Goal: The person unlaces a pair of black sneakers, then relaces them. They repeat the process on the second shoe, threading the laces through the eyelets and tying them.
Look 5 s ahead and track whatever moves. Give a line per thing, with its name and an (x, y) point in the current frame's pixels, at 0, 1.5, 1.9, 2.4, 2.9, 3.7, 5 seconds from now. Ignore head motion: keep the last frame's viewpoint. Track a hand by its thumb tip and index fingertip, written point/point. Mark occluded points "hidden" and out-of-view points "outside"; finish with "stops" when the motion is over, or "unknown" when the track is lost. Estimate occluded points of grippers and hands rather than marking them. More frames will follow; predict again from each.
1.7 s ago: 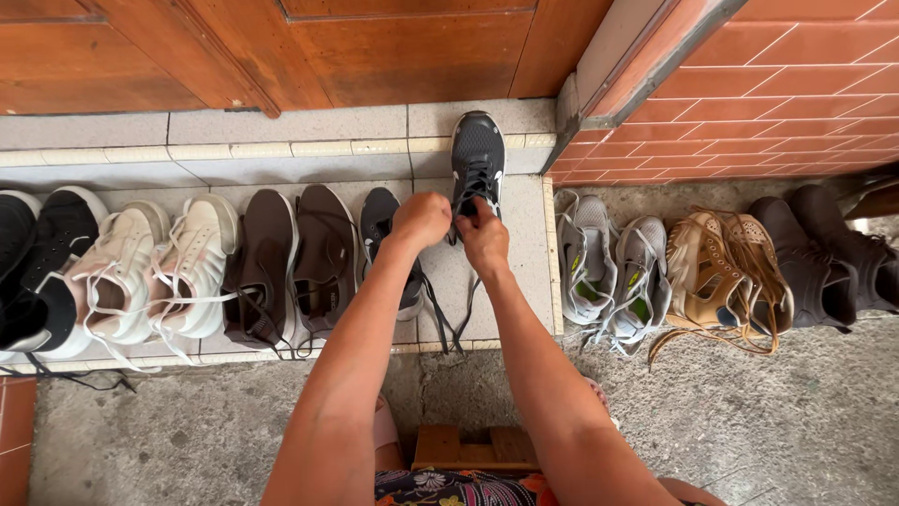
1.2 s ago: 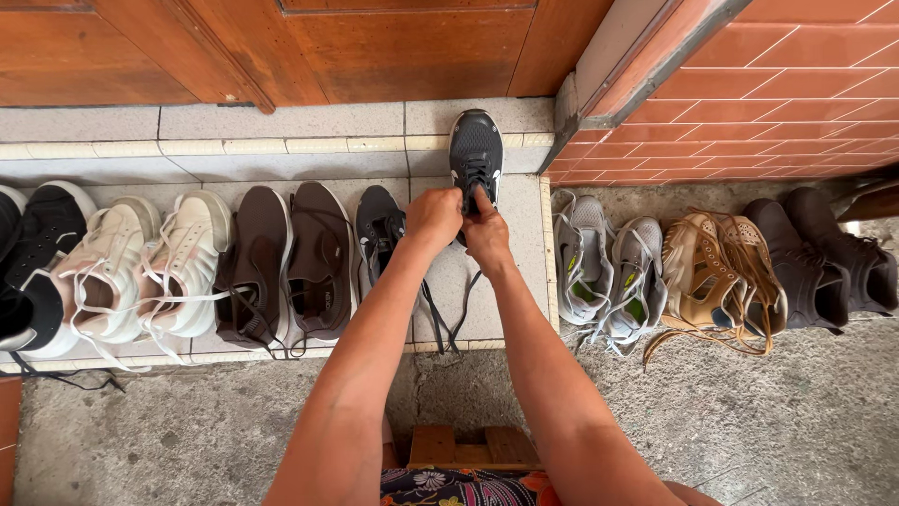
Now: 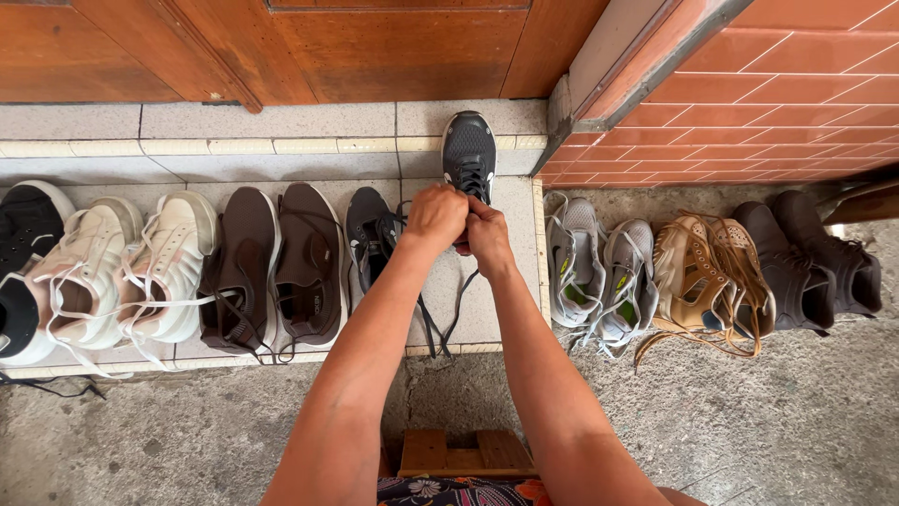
black shoelace: (471, 194) (504, 197) (470, 233) (473, 242) (487, 234) (477, 242) (491, 214)
left hand: (455, 206)/(453, 204) (449, 201)/(445, 209) (447, 200)/(440, 205) (462, 211)/(454, 214) (460, 219)/(451, 228) (458, 227)/(458, 237) (468, 212)/(473, 211)
right hand: (467, 215)/(454, 197) (655, 202)/(646, 226) (479, 284)/(482, 291) (480, 238)/(488, 232) (497, 225)/(495, 220) (473, 224)/(470, 230) (526, 224)/(521, 220)

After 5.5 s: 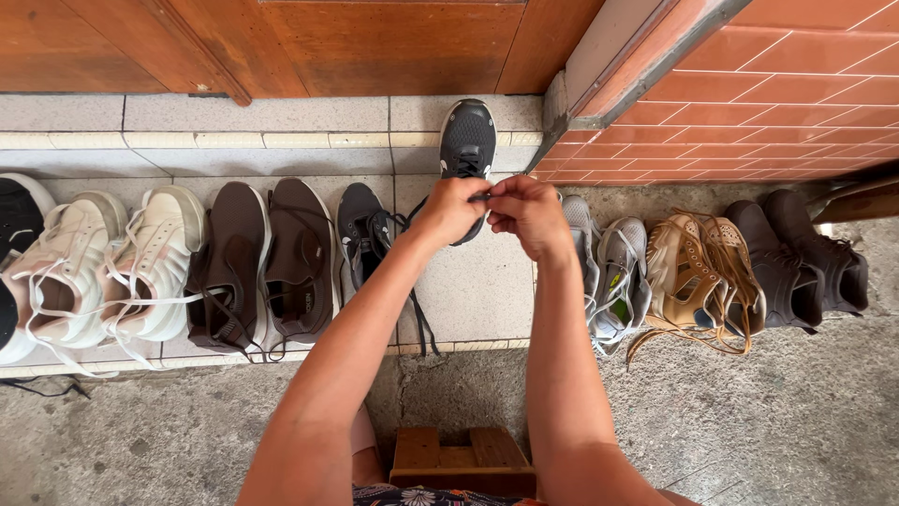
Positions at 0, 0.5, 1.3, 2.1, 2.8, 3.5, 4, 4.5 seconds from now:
black shoelace: (480, 197) (467, 188) (468, 189) (467, 185) (486, 193) (475, 197) (465, 178) (466, 183)
left hand: (485, 203)/(490, 190) (465, 192)/(467, 194) (472, 201)/(474, 201) (471, 204)/(473, 204) (447, 208)/(434, 196) (429, 207)/(421, 208) (459, 174)/(446, 161) (463, 180)/(462, 184)
right hand: (494, 197)/(495, 195) (473, 218)/(488, 203) (483, 206)/(478, 201) (487, 206)/(482, 201) (566, 164)/(556, 169) (535, 183)/(524, 181) (464, 200)/(465, 167) (479, 196)/(476, 157)

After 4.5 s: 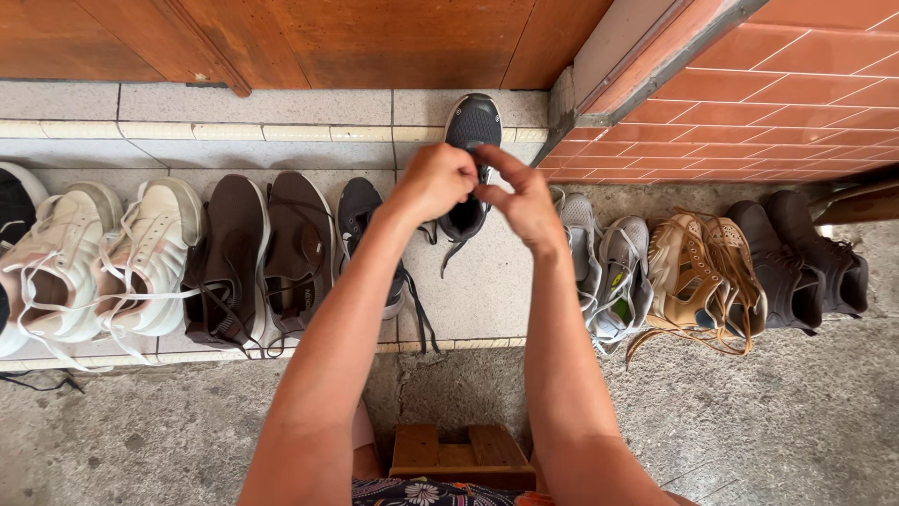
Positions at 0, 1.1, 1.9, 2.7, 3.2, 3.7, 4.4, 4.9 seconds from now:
black shoelace: (475, 180) (483, 176) (463, 185) (468, 187) (465, 190) (447, 192) (461, 197) (536, 170)
left hand: (472, 176)/(471, 180) (466, 189)/(459, 176) (446, 197)/(448, 190) (448, 200)/(450, 194) (420, 183)/(427, 182) (303, 159)/(311, 160) (244, 155)/(248, 149) (535, 148)/(537, 149)
right hand: (488, 193)/(485, 154) (501, 182)/(490, 174) (464, 197)/(458, 199) (460, 200)/(455, 201) (508, 196)/(505, 184) (483, 218)/(495, 186) (544, 208)/(546, 193) (501, 177)/(498, 158)

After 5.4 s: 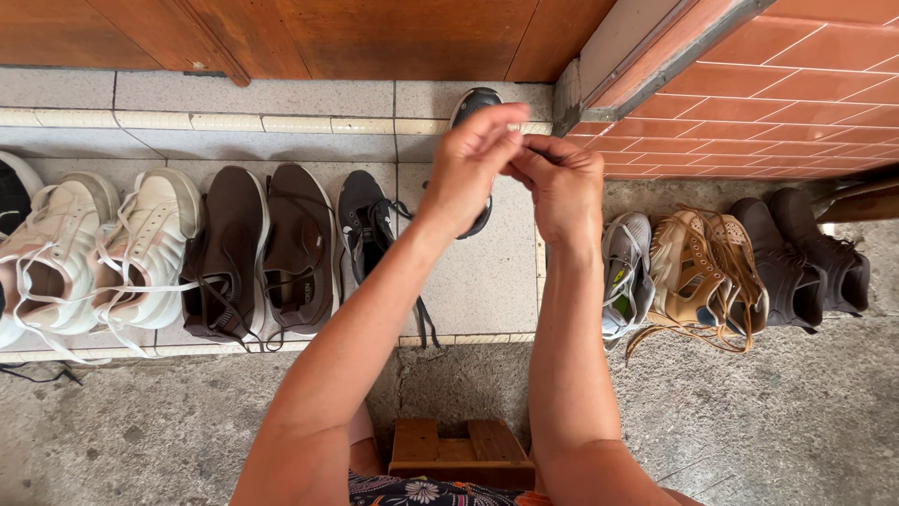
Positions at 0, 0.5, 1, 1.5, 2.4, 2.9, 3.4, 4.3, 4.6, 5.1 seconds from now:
black sneaker with white logo: (479, 190) (474, 158) stops
black shoelace: (506, 160) (473, 176) stops
left hand: (518, 135)/(528, 114) (454, 185)/(459, 185) (454, 202)/(456, 201) (457, 205)/(455, 192) (458, 224)/(459, 226) (462, 227)/(459, 228) (462, 205)/(460, 219) (465, 194)/(450, 209) (463, 206)/(454, 205) (457, 214)/(458, 207)
right hand: (519, 149)/(513, 139) (476, 208)/(478, 200) (477, 217)/(467, 212) (491, 211)/(490, 204) (486, 208)/(486, 199) (483, 201)/(492, 198) (482, 219)/(473, 212) (491, 212)/(503, 208) (485, 214)/(497, 216) (471, 221)/(485, 224)

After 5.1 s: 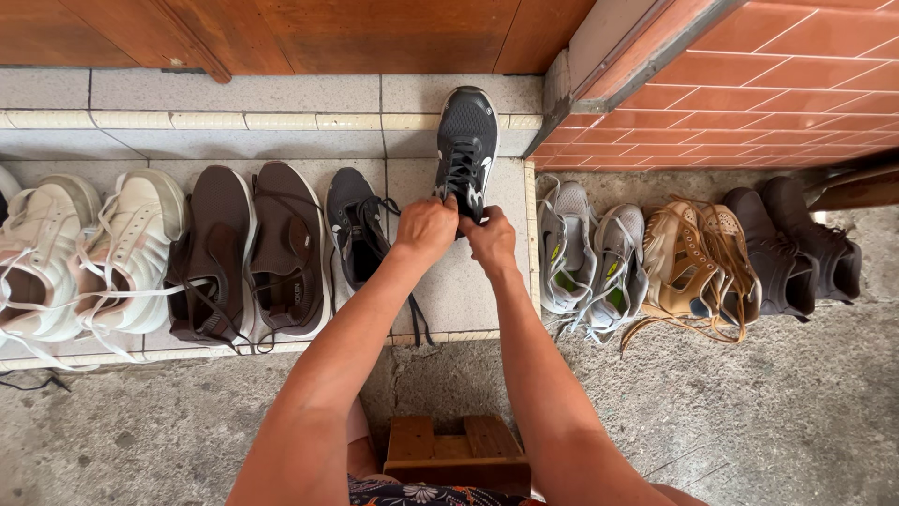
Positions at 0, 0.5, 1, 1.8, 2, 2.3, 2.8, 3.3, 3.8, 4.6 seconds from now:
black sneaker with white logo: (465, 156) (496, 153) (505, 147) (511, 168) stops
black sneaker with white logo: (358, 233) (358, 233) (358, 233) (397, 226) (418, 204) (430, 174) (463, 283) stops
black shoelace: (461, 169) (492, 170) (507, 163) (513, 178) stops
black shoelace: (381, 225) (381, 225) (381, 225) (415, 246) (425, 254) (447, 245) (488, 197) (536, 225) (561, 342) (726, 273)
left hand: (447, 211)/(448, 204) (439, 202)/(436, 179) (332, 176)/(323, 172) (416, 218)/(395, 209) (415, 225)/(406, 216) (428, 202)/(407, 184) (467, 138)/(467, 125) (441, 94)/(431, 91) (450, 116)/(469, 133) (422, 62)/(433, 73)
right hand: (462, 219)/(477, 221) (500, 210)/(493, 212) (518, 191)/(531, 175) (430, 239)/(435, 242) (444, 238)/(448, 237) (468, 211)/(470, 214) (494, 137)/(490, 122) (562, 90)/(558, 81) (470, 175)/(469, 166) (661, 69)/(656, 48)

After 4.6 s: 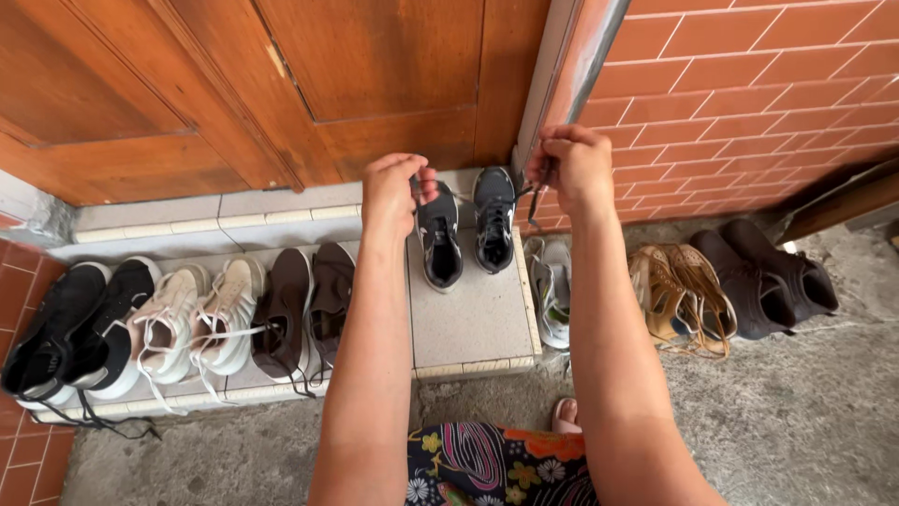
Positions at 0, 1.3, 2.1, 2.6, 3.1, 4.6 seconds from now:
black shoelace: (531, 190) (498, 172) (471, 194) (461, 202) (458, 199) (469, 192)
left hand: (418, 158)/(425, 163) (491, 172)/(497, 189) (476, 201)/(476, 210) (456, 203)/(457, 214) (458, 202)/(458, 211) (450, 192)/(458, 200)
right hand: (549, 144)/(544, 135) (499, 134)/(508, 126) (478, 200)/(462, 186) (473, 196)/(472, 200) (465, 190)/(461, 192) (485, 173)/(481, 178)

